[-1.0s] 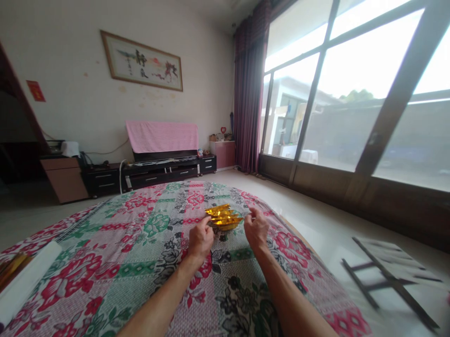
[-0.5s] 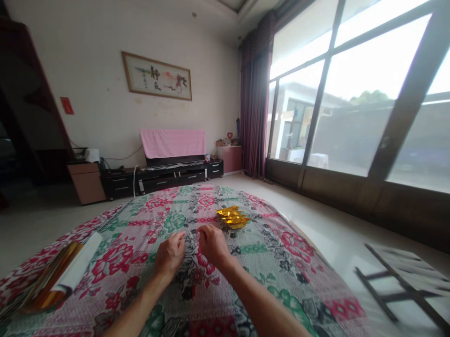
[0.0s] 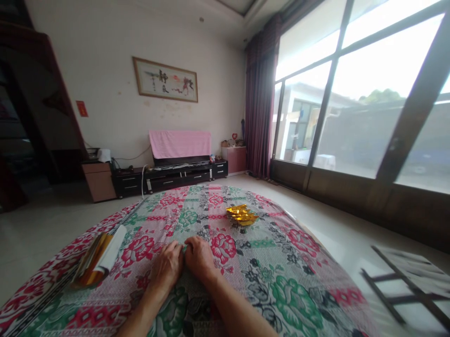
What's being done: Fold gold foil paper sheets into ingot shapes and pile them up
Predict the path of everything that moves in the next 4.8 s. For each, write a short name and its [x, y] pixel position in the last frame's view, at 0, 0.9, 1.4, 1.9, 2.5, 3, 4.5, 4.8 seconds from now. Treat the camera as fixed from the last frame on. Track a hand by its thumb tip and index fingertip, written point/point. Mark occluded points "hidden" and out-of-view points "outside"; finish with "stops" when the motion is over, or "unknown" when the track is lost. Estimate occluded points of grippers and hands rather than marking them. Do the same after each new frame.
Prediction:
left hand: [181, 250]/[184, 251] [126, 240]/[130, 231] [106, 249]/[105, 242] [103, 251]/[105, 245] [108, 251]/[104, 247] unknown
right hand: [190, 246]/[184, 245] [191, 245]/[183, 245] [191, 246]/[183, 246] [191, 247]/[183, 246] [191, 247]/[183, 246] [191, 248]/[183, 247] [197, 238]/[203, 223] [198, 238]/[200, 224]

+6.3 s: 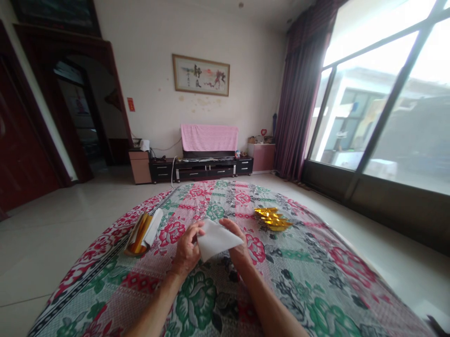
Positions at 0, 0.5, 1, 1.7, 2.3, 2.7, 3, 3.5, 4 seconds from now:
gold foil paper sheet with white back: [217, 240] [221, 240] [218, 243] [220, 250] stops
left hand: [201, 238]/[203, 235] [201, 242]/[206, 237] [203, 244]/[206, 242] [202, 248]/[210, 248] [204, 250]/[213, 248] [205, 252]/[216, 246] stops
right hand: [223, 231]/[224, 221] [232, 228]/[231, 218] [231, 234]/[224, 229] [235, 239]/[227, 228] [235, 243]/[225, 233] stops

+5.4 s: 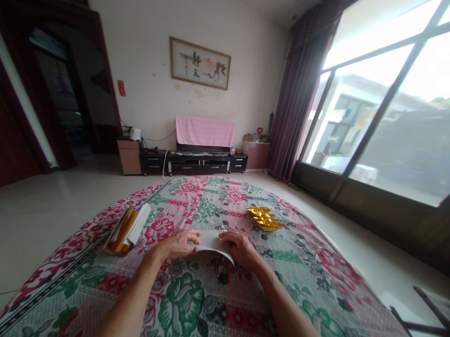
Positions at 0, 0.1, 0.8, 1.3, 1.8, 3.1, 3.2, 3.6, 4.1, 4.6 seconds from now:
left hand: [200, 251]/[201, 251] [201, 248]/[201, 251] [200, 245]/[203, 246] [201, 235]/[197, 242] [201, 236]/[197, 241] [200, 234]/[197, 238] [199, 233]/[197, 237] [200, 233]/[197, 238] [199, 233]/[197, 238] [199, 235]/[198, 229]
right hand: [236, 251]/[220, 246] [237, 250]/[222, 244] [226, 240]/[224, 245] [225, 239]/[221, 235] [225, 238]/[225, 227] [228, 239]/[226, 227] [228, 239]/[225, 227] [229, 239]/[226, 226] [229, 239]/[226, 227] [227, 238]/[224, 233]

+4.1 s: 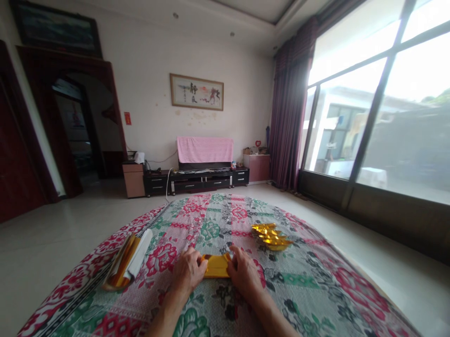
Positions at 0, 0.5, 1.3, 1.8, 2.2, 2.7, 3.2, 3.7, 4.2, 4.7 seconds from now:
left hand: [203, 258]/[201, 264] [202, 260]/[202, 254] [205, 257]/[206, 248] [207, 256]/[204, 256] [206, 255]/[204, 257] [205, 254]/[207, 254] stops
right hand: [234, 263]/[230, 249] [233, 262]/[229, 256] [232, 257]/[230, 245] [228, 257]/[227, 252] [229, 256]/[232, 259] [230, 255]/[230, 256] [230, 255]/[231, 256] [230, 255]/[231, 257] [233, 253]/[232, 258] [235, 251]/[232, 258]

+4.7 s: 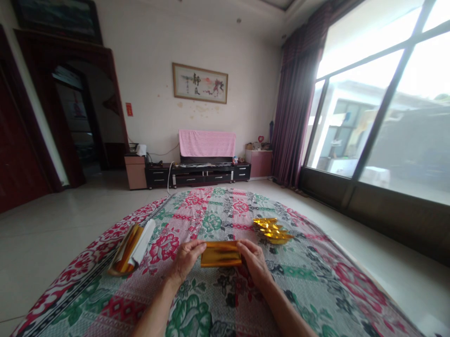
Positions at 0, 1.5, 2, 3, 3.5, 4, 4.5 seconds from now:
left hand: [206, 243]/[211, 244] [206, 244]/[208, 244] [206, 245]/[208, 246] [206, 249]/[208, 254] [206, 249]/[207, 253] stops

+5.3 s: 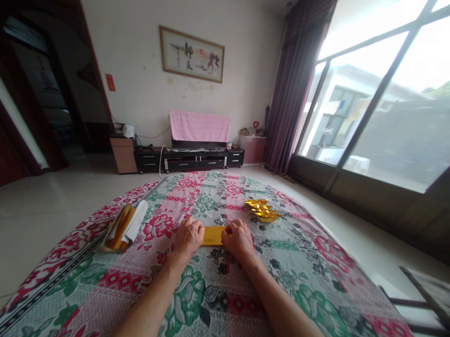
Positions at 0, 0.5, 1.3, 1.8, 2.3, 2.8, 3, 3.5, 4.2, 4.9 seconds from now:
left hand: [202, 227]/[202, 230] [210, 236]/[202, 233] [212, 241]/[203, 231] [212, 241]/[203, 231] [213, 241]/[203, 231] [205, 241]/[203, 231] [202, 240]/[202, 231] [197, 241]/[200, 229] [188, 241]/[198, 226] [208, 242]/[215, 244]
right hand: [226, 231]/[227, 233] [221, 237]/[226, 233] [229, 241]/[226, 234] [232, 237]/[225, 234] [223, 241]/[227, 235] stops

